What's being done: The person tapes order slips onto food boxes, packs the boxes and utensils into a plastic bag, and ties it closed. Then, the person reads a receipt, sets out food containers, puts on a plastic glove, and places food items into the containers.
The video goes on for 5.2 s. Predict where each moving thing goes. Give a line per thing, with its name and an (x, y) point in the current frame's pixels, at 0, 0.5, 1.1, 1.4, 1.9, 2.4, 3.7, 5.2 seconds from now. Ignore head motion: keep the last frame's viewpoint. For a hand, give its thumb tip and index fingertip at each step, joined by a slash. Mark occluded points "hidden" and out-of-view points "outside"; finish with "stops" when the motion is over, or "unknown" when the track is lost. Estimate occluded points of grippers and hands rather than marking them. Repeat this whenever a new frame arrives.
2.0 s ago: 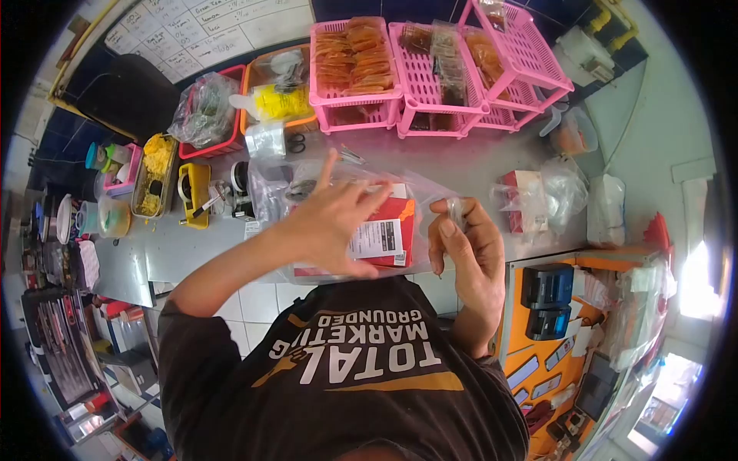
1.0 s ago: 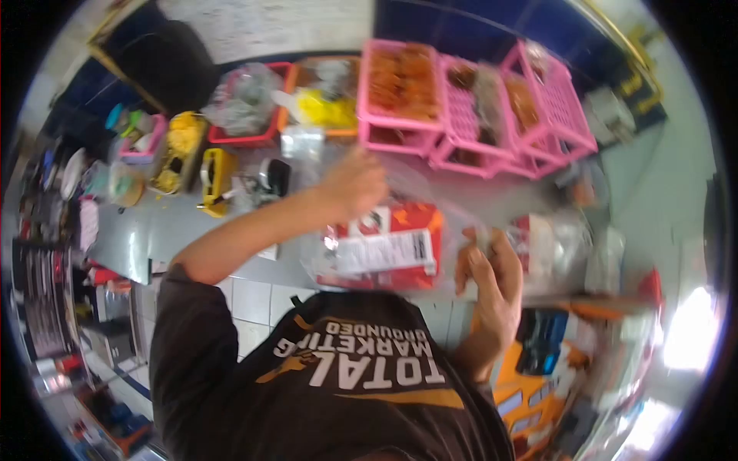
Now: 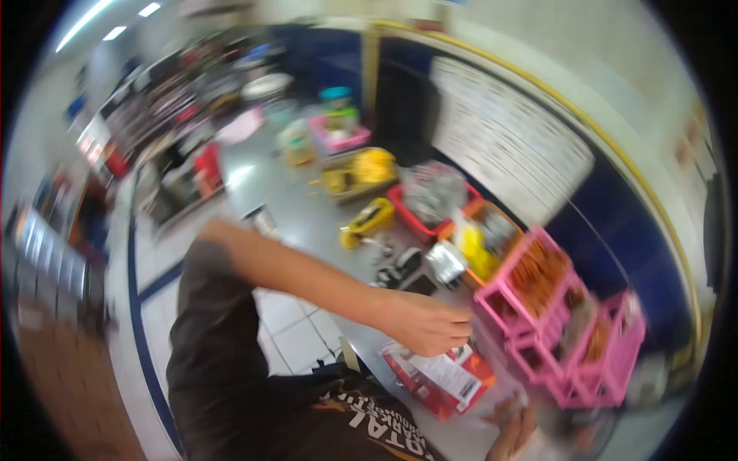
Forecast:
clear plastic bag of red food boxes: (444, 371) (458, 418) (438, 395) (439, 397) (431, 403) (432, 403) (430, 409) outside
left hand: (430, 340)/(438, 334) (465, 383)/(470, 388) (414, 363)/(463, 343) (436, 376)/(472, 356) (477, 380)/(483, 377) (452, 383)/(468, 374) (427, 327)/(441, 341) (430, 401)/(449, 427)
right hand: (517, 410)/(515, 391) (455, 399)/(488, 397) (466, 361)/(476, 369) (468, 361)/(478, 368) (424, 367)/(489, 391) (471, 366)/(479, 370) (482, 403)/(487, 399) outside

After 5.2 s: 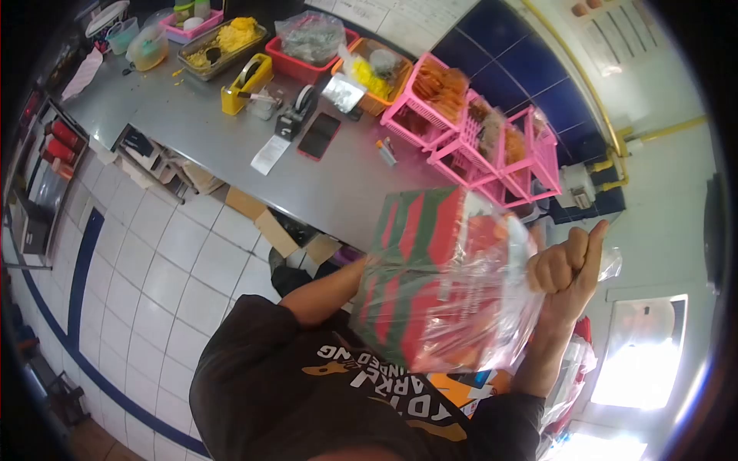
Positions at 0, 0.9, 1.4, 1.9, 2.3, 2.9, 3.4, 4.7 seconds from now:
clear plastic bag of red food boxes: (444, 280) (388, 188) (382, 160) (388, 160) (396, 146) (412, 140) (401, 159) (420, 176)
strip of clear tape: hidden hidden hidden (256, 67) (260, 61) (277, 106) (283, 149) (426, 141)
left hand: (400, 214)/(432, 234) (343, 187)/(345, 188) (266, 79)/(263, 82) (267, 80)/(263, 81) (264, 67)/(263, 67) (260, 98)/(263, 100) (285, 143)/(286, 146) (417, 145)/(418, 142)
right hand: (606, 220)/(579, 267) (472, 149)/(456, 172) (452, 141)/(437, 167) (456, 143)/(440, 167) (461, 127)/(445, 155) (471, 115)/(460, 145) (457, 130)/(446, 156) (456, 143)/(437, 141)

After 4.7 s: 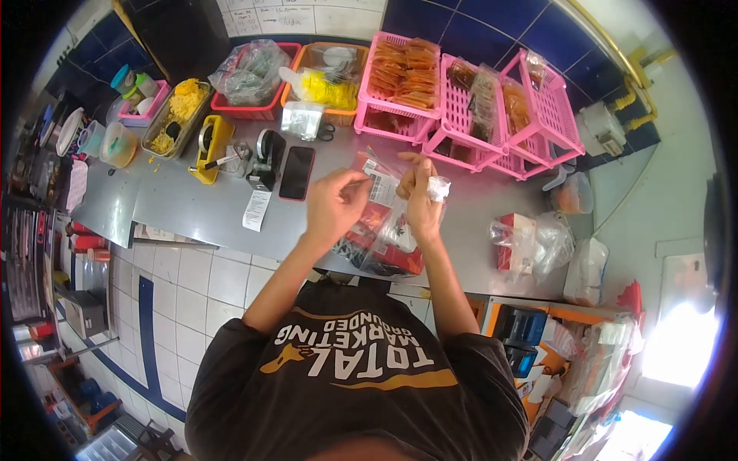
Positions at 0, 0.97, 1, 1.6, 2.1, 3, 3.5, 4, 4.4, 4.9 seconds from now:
clear plastic bag of red food boxes: (383, 219) (394, 216) (395, 217) (414, 221) (427, 225) (430, 224) (403, 220) (402, 229) (395, 218) (471, 252)
strip of clear tape: (378, 175) (405, 198) (405, 199) (406, 201) (415, 202) (414, 213) hidden hidden hidden hidden
left hand: (369, 185)/(369, 181) (401, 206)/(406, 198) (401, 207)/(405, 199) (402, 204)/(402, 199) (406, 208)/(407, 205) (408, 215)/(403, 212) (399, 213)/(396, 212) (389, 195)/(390, 188) (316, 209)/(327, 211) (424, 200)/(433, 195)
right hand: (417, 162)/(395, 165) (428, 164)/(405, 166) (426, 163)/(404, 165) (414, 204)/(416, 201) (425, 210)/(422, 202) (423, 219)/(423, 220) (410, 220)/(419, 202) (416, 227)/(412, 210) (451, 223)/(447, 214) (483, 287)/(482, 276)

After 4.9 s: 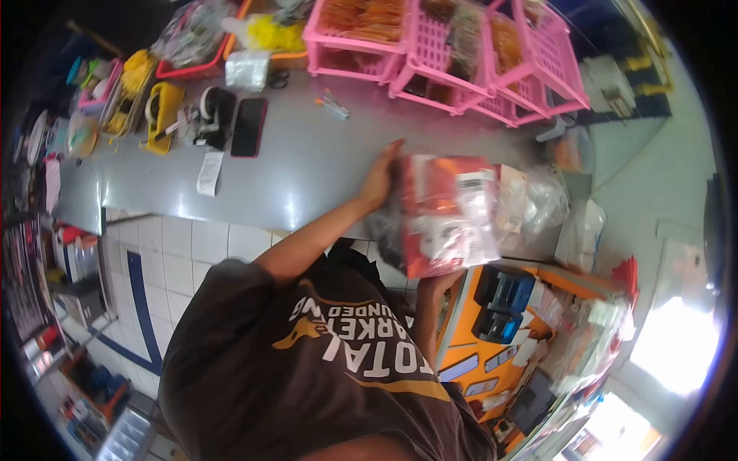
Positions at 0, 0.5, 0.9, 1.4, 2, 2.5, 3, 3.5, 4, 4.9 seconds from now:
clear plastic bag of red food boxes: (441, 216) (396, 231) hidden hidden hidden hidden hidden hidden hidden hidden
left hand: (387, 149)/(400, 142) (302, 197)/(318, 194) (98, 278)/(101, 272) (160, 346)/(162, 348) (101, 324)/(105, 326) unknown
right hand: (460, 251)/(461, 236) (302, 290)/(300, 285) (99, 422)/(101, 418) (41, 349)/(48, 357) (38, 302)/(39, 302) unknown

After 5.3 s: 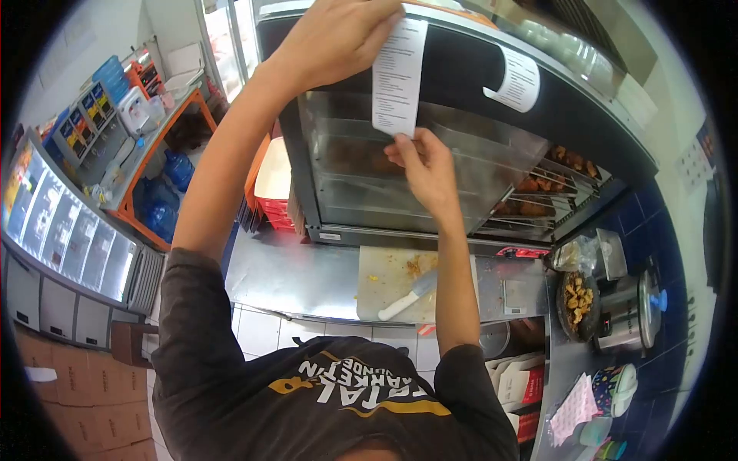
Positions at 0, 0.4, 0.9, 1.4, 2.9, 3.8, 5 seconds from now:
long white paper receipt: (398, 77) (377, 69) hidden hidden hidden hidden hidden
white paper food box with green and orange lid: (430, 322) (430, 322) (430, 322) (436, 316) (431, 315) (416, 321) (579, 362)
left hand: (393, 18)/(394, 9) (357, 45)/(354, 16) (451, 359)/(460, 352) (453, 326)/(439, 312) (428, 309)/(425, 303) (413, 329)/(408, 323) (450, 299)/(442, 285)
right hand: (400, 138)/(394, 139) (417, 232)/(418, 229) (441, 381)/(440, 383) (426, 402)/(423, 403) (435, 368)/(435, 369) (440, 327)/(451, 332) (513, 332)/(506, 327)

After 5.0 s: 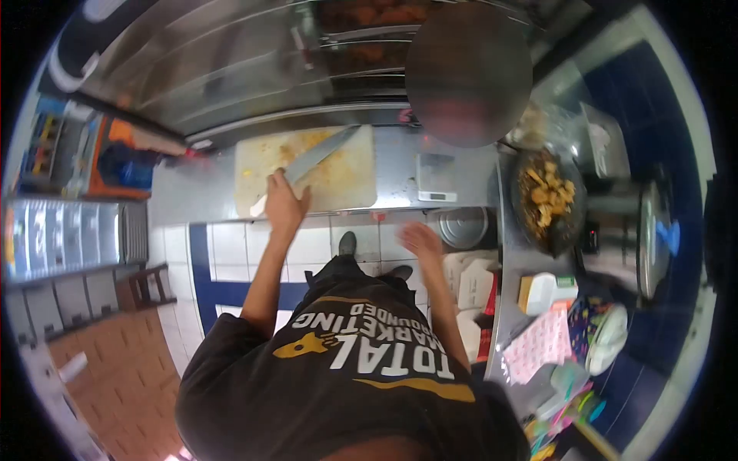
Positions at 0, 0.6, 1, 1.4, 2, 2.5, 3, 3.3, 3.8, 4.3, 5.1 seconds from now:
fried food piece: hidden (570, 196) (570, 196) (570, 196) (577, 211) (563, 263) (554, 275) (548, 282) (539, 292) (539, 292) hidden
fried food piece: hidden hidden (540, 195) (540, 195) (540, 195) (540, 195) (539, 189) (555, 282) (525, 287) (525, 287) hidden
fried food piece: hidden hidden hidden hidden (571, 196) (571, 196) (571, 196) (571, 196) (571, 197) (573, 210) (530, 287)
dark stone pestle: hidden (560, 235) (560, 235) (560, 235) (560, 235) (560, 235) (560, 235) (560, 235) (549, 228) stops
left hand: (307, 189)/(289, 172) (361, 175)/(360, 173) (514, 278)/(525, 279) (548, 302)/(556, 300) (527, 274)/(528, 266) (531, 282)/(529, 275) (527, 276)/(524, 271) (524, 279)/(522, 274) (525, 277)/(524, 273) (521, 270)/(521, 267) (537, 276)/(530, 280)
right hand: (417, 235)/(411, 226) (373, 138)/(351, 141) (554, 219)/(515, 189) (586, 225)/(573, 207) (579, 220)/(586, 212) (567, 255)/(572, 252) (541, 194)/(545, 190) (563, 276)/(567, 279) (577, 207)/(579, 199) (581, 214)/(583, 213) (551, 276)/(544, 282)

